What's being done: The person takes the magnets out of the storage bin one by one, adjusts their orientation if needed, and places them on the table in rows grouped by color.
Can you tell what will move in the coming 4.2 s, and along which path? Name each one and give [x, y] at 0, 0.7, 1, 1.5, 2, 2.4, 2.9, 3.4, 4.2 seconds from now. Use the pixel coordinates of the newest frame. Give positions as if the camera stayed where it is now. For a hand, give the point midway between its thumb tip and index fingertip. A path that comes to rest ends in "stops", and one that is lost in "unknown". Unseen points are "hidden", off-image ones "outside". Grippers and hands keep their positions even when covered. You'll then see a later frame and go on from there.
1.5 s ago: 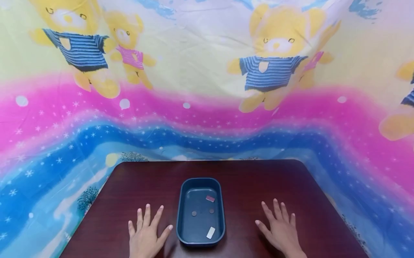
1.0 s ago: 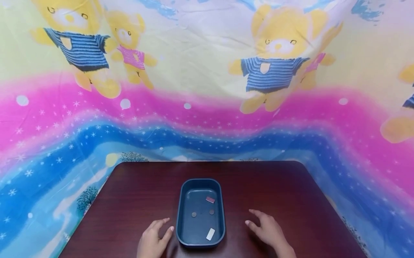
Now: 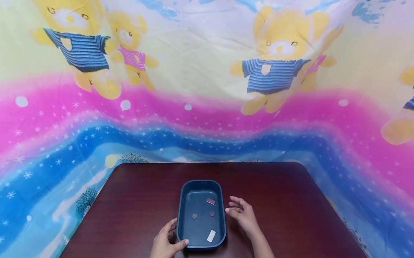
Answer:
pinkish reflective rectangular magnet: [211, 201] [211, 201] hidden hidden hidden [200, 198] [200, 198] [200, 200] [197, 192]
right hand: [230, 204] [217, 196] [208, 197] [206, 200] [205, 197] [203, 198] [203, 202] [203, 205] [200, 196]

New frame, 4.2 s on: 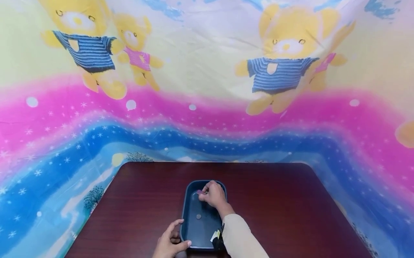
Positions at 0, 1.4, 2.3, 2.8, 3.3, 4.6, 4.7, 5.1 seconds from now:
pinkish reflective rectangular magnet: [201, 192] [209, 198] [236, 196] [237, 196] [237, 200] hidden hidden hidden
right hand: [204, 197] [212, 202] [240, 199] [242, 200] [241, 203] [239, 196] [239, 197] [230, 205]

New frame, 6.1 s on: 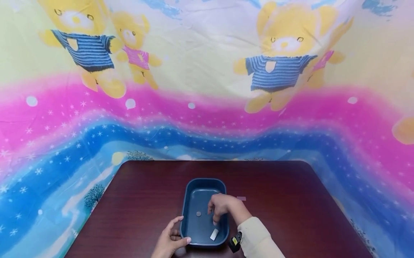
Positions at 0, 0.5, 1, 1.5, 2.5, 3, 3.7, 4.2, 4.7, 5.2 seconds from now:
shiny silver rectangular magnet: [214, 234] [214, 235] [214, 235] [204, 230] [200, 229] [199, 231] [198, 230] [196, 227] [198, 223] [208, 218]
right hand: [214, 220] [217, 230] [218, 232] [209, 231] [204, 232] [204, 235] [202, 233] [199, 231] [201, 227] [210, 222]

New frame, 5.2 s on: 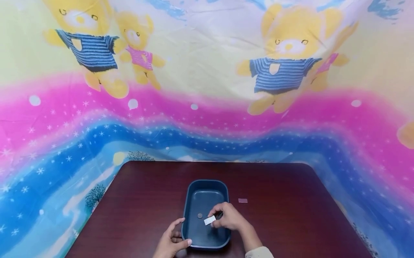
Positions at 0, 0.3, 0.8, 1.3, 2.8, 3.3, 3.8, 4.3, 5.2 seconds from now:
shiny silver rectangular magnet: [210, 220] [219, 214] [236, 209] [252, 206] [270, 203] stops
right hand: [212, 224] [220, 218] [238, 212] [254, 209] [273, 205] [275, 203] [274, 203] [272, 201] [248, 201]

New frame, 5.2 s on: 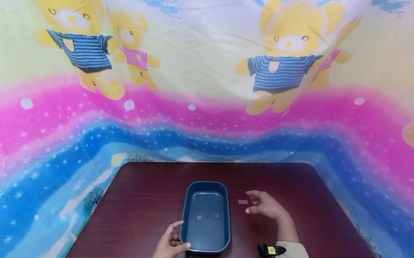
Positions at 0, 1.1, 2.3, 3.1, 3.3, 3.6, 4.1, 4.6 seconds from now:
small round gray magnet: [217, 215] hidden hidden [207, 211] [204, 207] [205, 210] [204, 209] [201, 204]
right hand: [248, 203] [214, 209] [212, 216] [208, 207] [207, 205] [207, 207] [206, 208] [202, 204]

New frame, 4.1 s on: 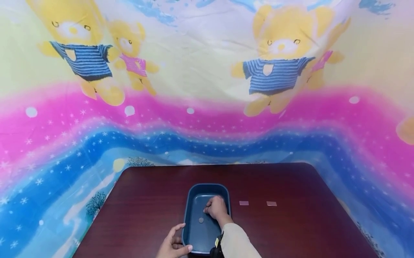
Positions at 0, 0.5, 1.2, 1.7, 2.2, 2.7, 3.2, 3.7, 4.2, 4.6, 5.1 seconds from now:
small round gray magnet: [205, 211] [202, 206] [205, 208] [211, 209] [223, 212] [243, 213] [247, 221] [247, 226] stops
right hand: [207, 210] [203, 206] [205, 210] [212, 211] [226, 214] [244, 215] [249, 223] [250, 229] [249, 227] [248, 221] [235, 211]

